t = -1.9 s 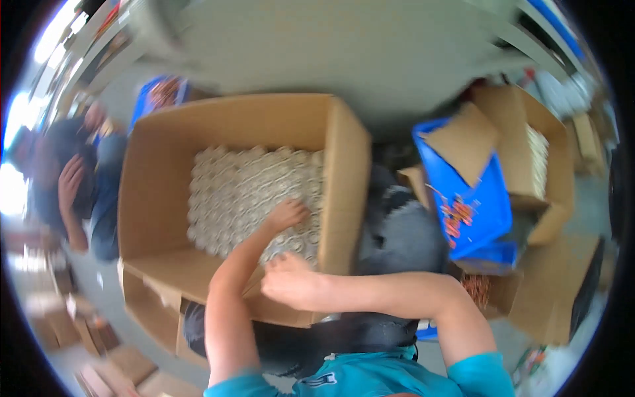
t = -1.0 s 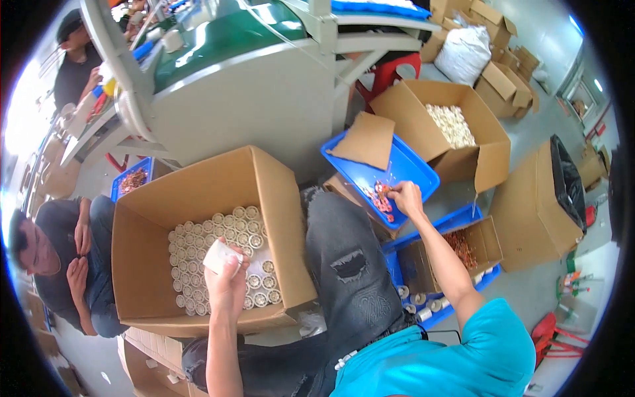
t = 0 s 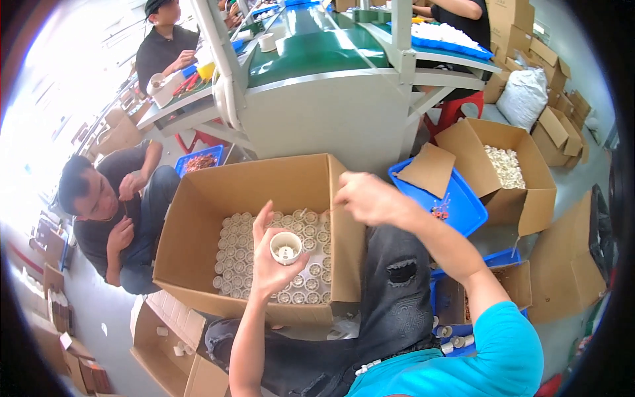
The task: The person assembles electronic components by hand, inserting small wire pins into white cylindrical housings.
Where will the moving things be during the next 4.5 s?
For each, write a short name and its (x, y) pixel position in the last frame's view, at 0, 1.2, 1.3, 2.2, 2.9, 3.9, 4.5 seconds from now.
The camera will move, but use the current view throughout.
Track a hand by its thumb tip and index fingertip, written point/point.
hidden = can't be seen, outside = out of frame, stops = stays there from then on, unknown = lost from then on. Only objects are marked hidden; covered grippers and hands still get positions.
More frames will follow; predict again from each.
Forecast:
white cylindrical housing: (286, 247) (259, 245) (257, 245) (279, 247) (284, 249) (266, 203) (253, 48)
orange wire with pin: (319, 206) (275, 236) (277, 234) hidden (293, 242) hidden hidden
left hand: (308, 252)/(293, 234) (276, 240)/(256, 227) (275, 239)/(255, 226) (286, 247)/(276, 231) (296, 250)/(284, 234) (286, 206)/(266, 187) (270, 48)/(248, 35)
right hand: (354, 206)/(343, 203) (290, 229)/(284, 217) (291, 228)/(285, 215) (284, 250)/(279, 243) (288, 251)/(281, 245) (293, 207)/(288, 192) (283, 233)/(271, 216)

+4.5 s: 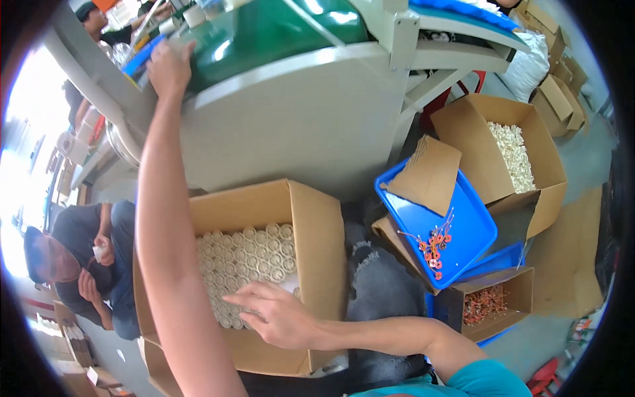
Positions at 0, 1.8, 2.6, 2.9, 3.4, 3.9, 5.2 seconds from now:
white cylindrical housing: (177, 48) (195, 31) (195, 31) (195, 31) (195, 31) hidden hidden
white cylindrical housing: hidden (245, 291) (259, 323) (267, 351) (217, 338) (210, 333) (238, 328)
orange wire with pin: hidden (458, 226) hidden hidden (226, 314) (215, 320) (243, 335)
left hand: (196, 42)/(165, 35) (256, 298)/(255, 276) (268, 329)/(263, 302) (295, 360)/(272, 329) (242, 342)/(220, 329) (231, 322)/(199, 323) (244, 319)/(225, 318)
right hand: (245, 315)/(228, 296) (455, 220)/(456, 208) (494, 206)/(491, 197) (364, 287)/(355, 273) (235, 317)/(222, 311) (238, 316)/(225, 309) (241, 340)/(230, 336)

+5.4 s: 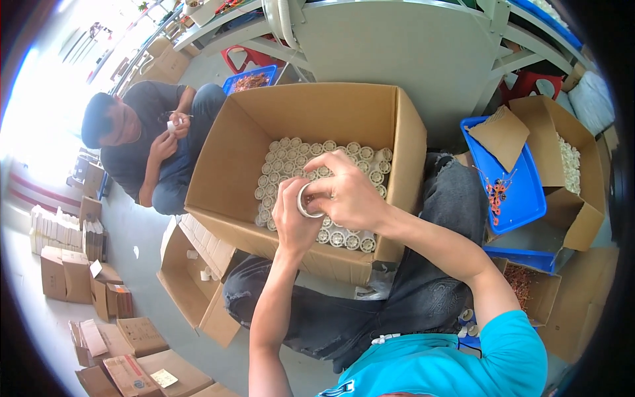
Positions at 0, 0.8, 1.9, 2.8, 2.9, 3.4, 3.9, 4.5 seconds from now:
white cylindrical housing: (311, 199) (318, 198) (327, 185) hidden hidden hidden hidden hidden
left hand: (319, 196)/(306, 179) (322, 199)/(309, 180) (320, 192)/(305, 169) outside outside (360, 182)/(369, 167) (358, 173)/(361, 155) (338, 178)/(343, 167)
right hand: (314, 207)/(307, 197) (316, 202)/(309, 197) (310, 197)/(305, 188) (329, 164)/(321, 144) (335, 168)/(327, 146) (320, 187)/(313, 170) (319, 189)/(310, 179) (501, 172)/(502, 161)

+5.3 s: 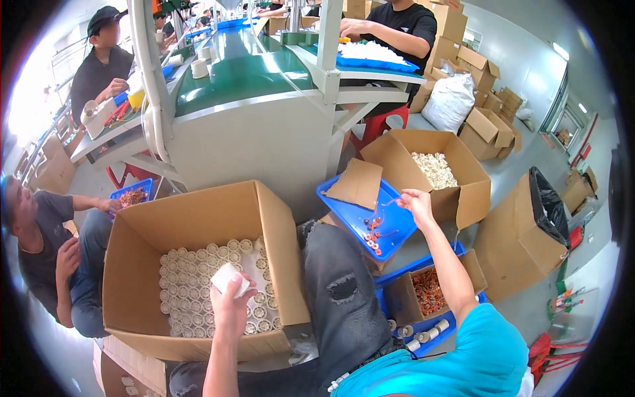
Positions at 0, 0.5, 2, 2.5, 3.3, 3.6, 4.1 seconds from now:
white cylindrical housing: (229, 280) (230, 282) (200, 280) (186, 276) (211, 274) (212, 276) (211, 279)
orange wire with pin: (391, 201) (387, 172) (203, 234) (199, 267) hidden hidden (222, 272)
left hand: (234, 276)/(236, 273) (245, 281)/(236, 267) (217, 282)/(197, 269) (201, 270)/(178, 263) (218, 276)/(204, 260) stops
right hand: (402, 196)/(399, 193) (393, 178)/(391, 170) (225, 226)/(220, 217) (218, 260)/(211, 250) (214, 274)/(208, 266) (216, 279)/(211, 271) (216, 281)/(210, 277)

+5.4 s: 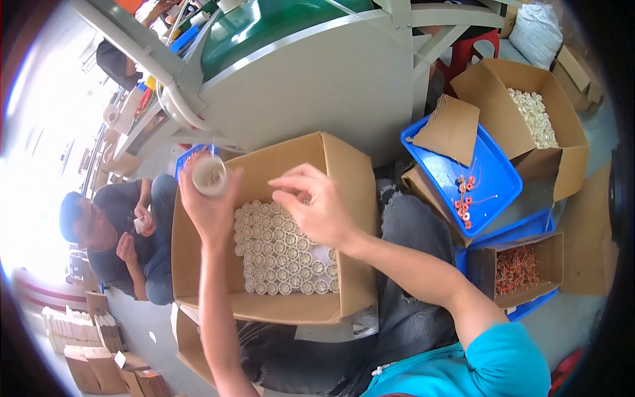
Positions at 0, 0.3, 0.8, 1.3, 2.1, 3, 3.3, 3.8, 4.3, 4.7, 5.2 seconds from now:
white cylindrical housing: (209, 176) (204, 35) hidden hidden (214, 25) (214, 25) (214, 25) (214, 25) (214, 25) hidden hidden
white cylindrical housing: hidden hidden hidden hidden (303, 184) (301, 265) (299, 264) (269, 272) (260, 279) (258, 273) (263, 279)
orange wire with pin: hidden hidden hidden hidden hidden (461, 181) (475, 174) (300, 239) (273, 250) (272, 243) (260, 269)
left hand: (240, 172)/(206, 154) (228, 32)/(198, 22) (232, 47)/(197, 37) (327, 210)/(327, 193) (307, 187)/(296, 181) (284, 262)/(301, 250) (274, 259)/(299, 249) (296, 275)/(266, 241) (286, 283)/(275, 273) (282, 271)/(259, 258) (282, 267)/(254, 264)
right hand: (274, 202)/(269, 189) (270, 236)/(263, 224) (272, 244)/(263, 230) (266, 288)/(252, 279) (270, 254)/(262, 246) (467, 183)/(469, 180) (488, 167)/(489, 164) (317, 233)/(294, 222) (286, 250)/(276, 245) (286, 236)/(276, 230) (276, 257)/(265, 254)

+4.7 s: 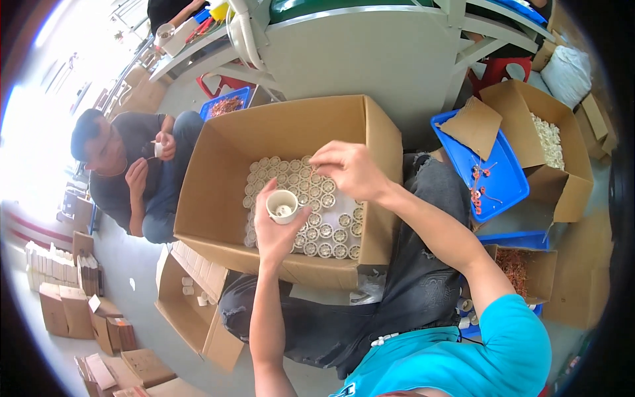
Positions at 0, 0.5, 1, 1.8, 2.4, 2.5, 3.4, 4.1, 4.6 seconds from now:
white cylindrical housing: (282, 206) (288, 211) (289, 208) (304, 208) (305, 209) (306, 209) (305, 208) outside hidden
orange wire with pin: (307, 176) (298, 189) (294, 202) hidden hidden hidden hidden hidden hidden
left hand: (307, 208)/(286, 192) (310, 203)/(283, 193) (305, 205)/(282, 192) (312, 207)/(297, 189) (317, 205)/(301, 190) (317, 207)/(302, 191) (320, 211)/(306, 191) outside (311, 50)/(291, 37)
right hand: (322, 171)/(314, 163) (316, 180)/(309, 172) (312, 199)/(302, 191) (306, 215)/(301, 207) (308, 213)/(300, 205) (309, 212)/(299, 206) (310, 209)/(299, 203) (322, 170)/(314, 151) (321, 197)/(311, 181)

